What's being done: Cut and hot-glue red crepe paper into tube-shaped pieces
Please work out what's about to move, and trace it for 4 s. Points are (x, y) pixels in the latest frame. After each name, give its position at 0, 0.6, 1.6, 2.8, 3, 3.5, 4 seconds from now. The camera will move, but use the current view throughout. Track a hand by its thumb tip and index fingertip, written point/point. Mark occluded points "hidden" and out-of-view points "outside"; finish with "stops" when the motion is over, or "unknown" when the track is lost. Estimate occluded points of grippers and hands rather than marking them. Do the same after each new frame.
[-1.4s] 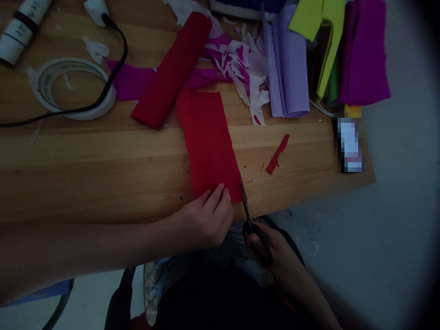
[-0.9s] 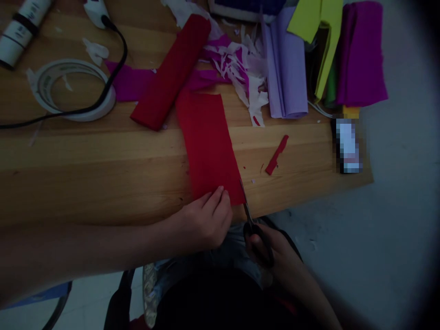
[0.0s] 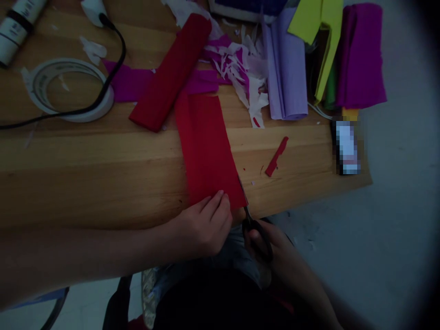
red crepe paper sheet: (208, 152) (208, 156) (207, 161) (211, 164) (211, 165) (213, 168) (213, 168)
left hand: (225, 222)/(230, 207) (227, 228)/(231, 213) (228, 236)/(234, 219) (228, 240)/(234, 222) (229, 242)/(235, 224) (228, 247)/(236, 228) (228, 247)/(236, 228)

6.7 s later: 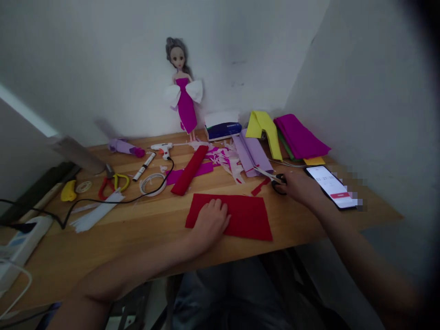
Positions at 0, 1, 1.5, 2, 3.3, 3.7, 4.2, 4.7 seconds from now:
red crepe paper sheet: (232, 215) (216, 210) (214, 208) (211, 212) (213, 199) (207, 201) (207, 203) (208, 205)
black-handled scissors: (273, 178) (278, 186) stops
left hand: (227, 215)/(224, 206) (186, 191)/(189, 196) (190, 202)/(189, 194) (189, 201)/(190, 197) (184, 206)/(192, 204) (180, 205)/(190, 202) (183, 201)/(185, 200) (186, 199)/(186, 207)

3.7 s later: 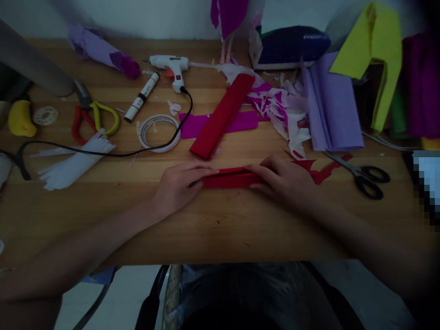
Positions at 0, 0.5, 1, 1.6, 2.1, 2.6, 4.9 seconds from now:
red crepe paper sheet: (247, 179) (247, 181) (247, 184) (248, 185) (248, 186) (265, 179) (250, 213)
left hand: (204, 178)/(221, 176) (209, 172)/(211, 169) (214, 169)/(211, 178) (216, 177)/(213, 180) (220, 180)/(212, 183) (217, 178)/(212, 184) (251, 217)/(257, 197)
right hand: (251, 181)/(247, 168) (253, 182)/(254, 183) (254, 186)/(253, 188) (253, 184)/(258, 189) (253, 186)/(256, 188) (320, 181)/(326, 176) unknown

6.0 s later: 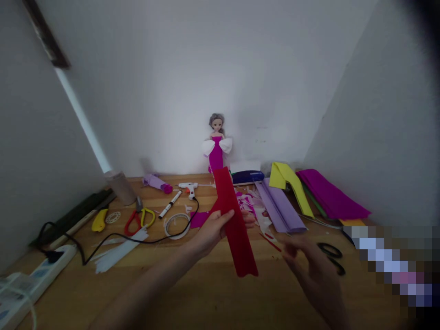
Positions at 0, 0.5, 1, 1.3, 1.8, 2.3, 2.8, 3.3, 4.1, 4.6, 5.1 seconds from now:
red crepe paper sheet: (235, 225) (250, 247) (256, 233) (258, 233) (252, 237) (259, 233) (255, 236) (254, 236) (252, 243) (256, 236) (257, 237)
left hand: (237, 209)/(247, 214) (253, 238)/(262, 246) (260, 247)/(262, 244) (254, 239)/(257, 233) (246, 226)/(246, 243) (248, 232)/(245, 227) (251, 237)/(250, 234) (253, 240)/(249, 232) (249, 234)/(252, 230) stops
right hand: (283, 251)/(280, 241) (250, 230)/(251, 241) (253, 237)/(248, 234) (252, 245)/(246, 236) (250, 246)/(253, 247) (251, 242)/(251, 230) (251, 246)/(253, 228) (259, 240)/(253, 228) (261, 232)/(253, 226) (260, 235)/(260, 236) (262, 235)/(260, 239)

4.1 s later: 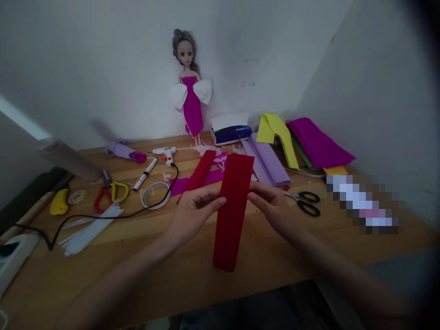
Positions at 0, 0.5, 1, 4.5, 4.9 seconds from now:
red crepe paper sheet: (233, 208) (237, 200) (239, 201) (227, 198) (226, 199)
left hand: (229, 200)/(233, 193) (228, 201)/(237, 194) (229, 202)/(236, 195) (182, 214)/(184, 213) (184, 214)/(182, 210)
right hand: (244, 195)/(234, 190) (243, 199)/(243, 199) (245, 199)/(242, 202) (257, 185)/(265, 184) (259, 183)/(261, 181)

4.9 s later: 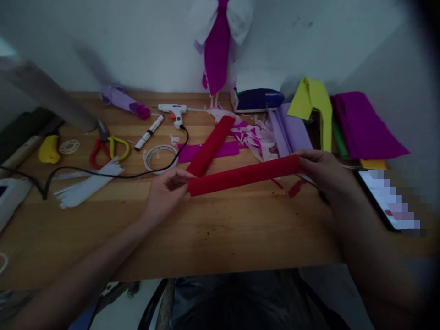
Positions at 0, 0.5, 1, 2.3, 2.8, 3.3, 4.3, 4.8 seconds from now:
red crepe paper sheet: (245, 175) (246, 178) (252, 184) hidden (217, 241) (213, 237) (233, 249) (250, 259)
left hand: (195, 184)/(193, 180) (195, 186)/(199, 177) (208, 203)/(209, 203) unknown

